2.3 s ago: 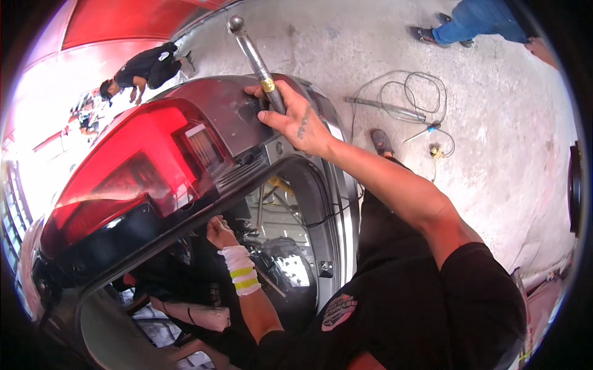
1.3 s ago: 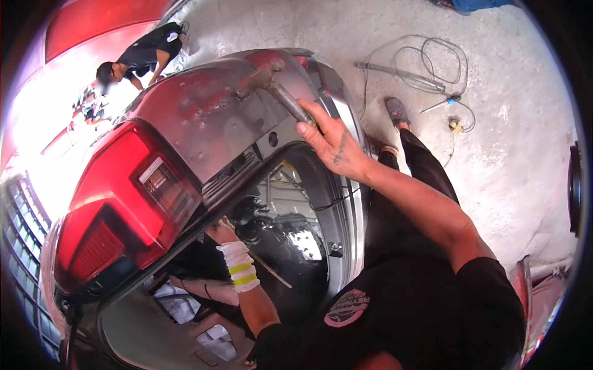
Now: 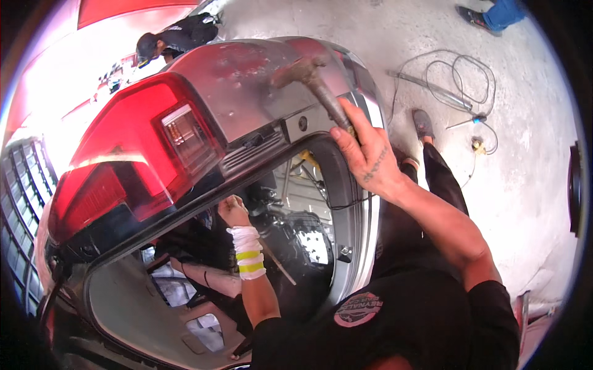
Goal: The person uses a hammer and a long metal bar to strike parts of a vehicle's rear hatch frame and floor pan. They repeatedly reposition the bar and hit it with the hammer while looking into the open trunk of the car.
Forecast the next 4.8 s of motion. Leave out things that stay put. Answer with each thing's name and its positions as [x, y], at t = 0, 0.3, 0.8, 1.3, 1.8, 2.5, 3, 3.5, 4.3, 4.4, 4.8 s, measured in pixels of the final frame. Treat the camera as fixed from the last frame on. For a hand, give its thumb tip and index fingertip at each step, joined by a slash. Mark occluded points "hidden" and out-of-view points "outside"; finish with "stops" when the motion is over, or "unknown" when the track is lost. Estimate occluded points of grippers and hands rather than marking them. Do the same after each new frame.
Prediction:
ball-peen hammer: [326, 96] [305, 103] [276, 81] [288, 43] [284, 80] [289, 91] [293, 93] [327, 46] [321, 58] [319, 56] [329, 42]
left hand: [227, 192]/[234, 190] [229, 191]/[235, 190] [229, 191]/[236, 190] [228, 192]/[237, 193] [222, 200]/[231, 204] [228, 197]/[234, 200] [228, 196]/[233, 199] [231, 196]/[232, 195] [232, 190]/[240, 195] [228, 194]/[236, 199] [228, 192]/[236, 193]
right hand: [337, 135]/[341, 103] [332, 142]/[327, 99] [317, 119]/[301, 77] [320, 89]/[310, 51] [316, 119]/[305, 82] [323, 126]/[313, 85] [326, 126]/[317, 84] [343, 74]/[340, 55] [333, 84]/[333, 62] [332, 78]/[331, 57] [333, 73]/[335, 52]

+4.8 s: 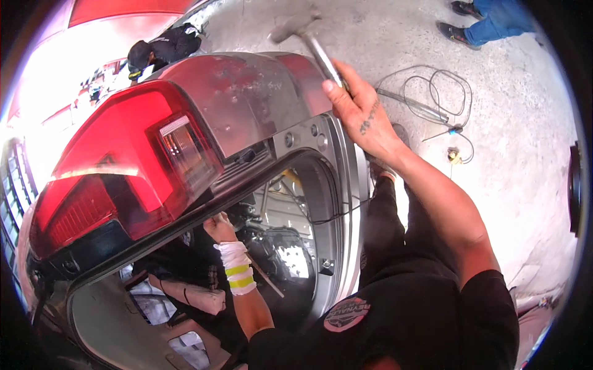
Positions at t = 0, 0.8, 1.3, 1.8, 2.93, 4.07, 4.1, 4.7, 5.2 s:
ball-peen hammer: [322, 60] [347, 104] [387, 140] [313, 119] [293, 75] [159, 219] [161, 210] [166, 171] [166, 168]
long curved metal bar: hidden [218, 193] [203, 163] hidden hidden [213, 147] [213, 150] [200, 165] [194, 154]
left hand: [210, 208]/[218, 209] [220, 199]/[227, 197] [219, 186]/[226, 181] [220, 183]/[225, 180] [209, 188]/[214, 190] [226, 159]/[231, 155] [224, 161]/[229, 156] [218, 176]/[221, 171] [216, 165]/[217, 158]
right hand: [326, 90]/[326, 70] [342, 121]/[344, 97] [365, 152]/[366, 123] [295, 96]/[302, 104] [272, 101]/[272, 73] [157, 221]/[152, 211] [154, 211]/[150, 201] [156, 174]/[156, 161] [154, 173]/[157, 161]

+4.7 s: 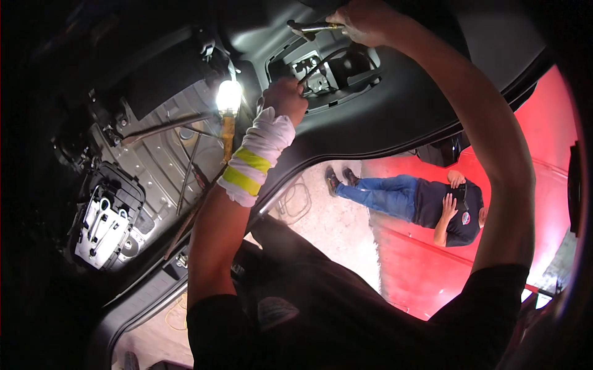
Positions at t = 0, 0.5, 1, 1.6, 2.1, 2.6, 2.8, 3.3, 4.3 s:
ball-peen hammer: [324, 27] [325, 26] [324, 26] [340, 45] [330, 47] [278, 49] [380, 132] [416, 168] [394, 147]
left hand: [299, 87]/[297, 87] [306, 82]/[305, 80] [301, 84]/[300, 85] [306, 96]/[304, 91] [306, 91]/[305, 88] [278, 98]/[277, 89] [257, 103]/[255, 93] [252, 95]/[246, 85] [277, 87]/[270, 84]
right hand: [353, 33]/[346, 26] [353, 28]/[341, 22] [348, 26]/[340, 20] [360, 45]/[350, 42] [354, 41]/[343, 38] [307, 108]/[302, 83] [353, 169]/[373, 129] [368, 189]/[399, 153] [359, 174]/[384, 142]

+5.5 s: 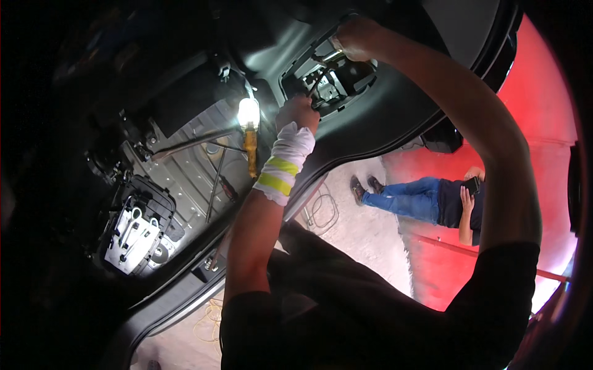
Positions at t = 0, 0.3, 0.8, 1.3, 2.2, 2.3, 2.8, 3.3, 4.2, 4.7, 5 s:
ball-peen hammer: [335, 54] [311, 46] [252, 35] [377, 192] [377, 191] [379, 193] [391, 197] [412, 149] [419, 149] [400, 145] [396, 172]
left hand: [310, 107]/[308, 105] [314, 105]/[313, 101] [299, 111]/[299, 109] [273, 96]/[273, 103] [257, 88]/[256, 96] [263, 88]/[262, 94] [260, 98]/[258, 98] [260, 98]/[258, 98] [259, 100]/[256, 96] [254, 101]/[252, 96] [257, 98]/[257, 93]
right hand: [350, 47]/[346, 47] outside [290, 67]/[280, 58] [365, 214]/[366, 195] [368, 211]/[363, 193] [368, 211]/[364, 195] [381, 206]/[392, 185] [411, 169]/[409, 154] [414, 165]/[416, 150] [400, 163]/[392, 152] [396, 182]/[389, 175]

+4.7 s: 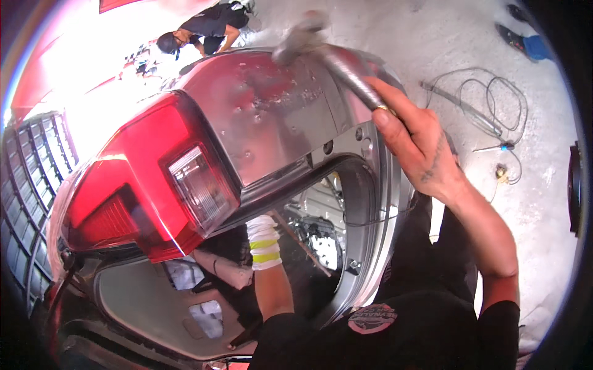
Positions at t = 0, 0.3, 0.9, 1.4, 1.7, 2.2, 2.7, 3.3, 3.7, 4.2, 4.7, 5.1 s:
ball-peen hammer: [345, 74] [415, 116] [317, 231] [232, 166] [224, 151] [228, 160] [227, 160] [223, 167] [203, 164] [194, 170] [199, 204] [241, 263]
long curved metal bar: hidden hidden [244, 140] [235, 146] [229, 149] [227, 153] [226, 152] [248, 165] [239, 148] [235, 156] [243, 149] hidden
left hand: [258, 191]/[256, 187] [262, 180]/[260, 175] [267, 168]/[272, 159] [271, 165]/[274, 157] [263, 172]/[267, 163] [258, 172]/[269, 166] [257, 170]/[268, 166] [261, 162]/[269, 156] [259, 162]/[266, 155] [255, 165]/[260, 165] [261, 162]/[263, 156] [261, 171]/[264, 165]
right hand: [371, 125]/[363, 92] [410, 161]/[414, 129] [329, 247]/[320, 237] [250, 179]/[245, 172] [242, 158]/[232, 154] [242, 166]/[233, 162] [240, 164]/[232, 160] [232, 173]/[225, 165] [201, 167]/[198, 161] [184, 173]/[179, 166] [206, 207]/[200, 199] [259, 270]/[246, 257]

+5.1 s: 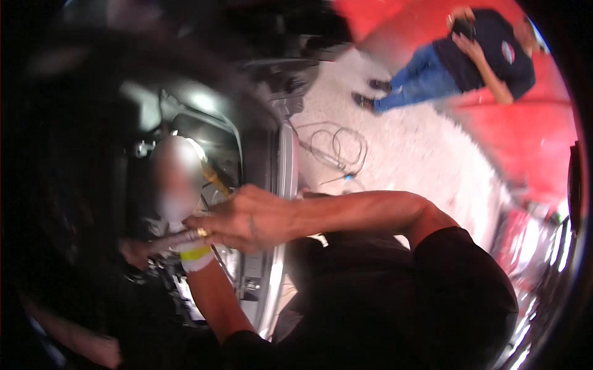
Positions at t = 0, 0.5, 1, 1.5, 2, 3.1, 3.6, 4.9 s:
ball-peen hammer: [179, 239] [258, 196] [260, 191] [310, 166] [330, 92] [332, 148] [320, 178] [233, 161]
long curved metal bar: hidden hidden hidden hidden hidden hidden [170, 109] [180, 121]
left hand: [171, 150]/[178, 143] [160, 164]/[163, 172] [162, 158]/[164, 169] [155, 158]/[157, 172] [144, 172]/[148, 175] [167, 151]/[173, 156] [177, 137]/[187, 143] [188, 140]/[198, 135]
right hand: [215, 242]/[192, 222] [291, 211]/[273, 185] [290, 203]/[274, 182] [326, 179]/[322, 159] [338, 110]/[332, 100] [338, 167]/[336, 151] [327, 195]/[321, 174] [242, 174]/[236, 166]

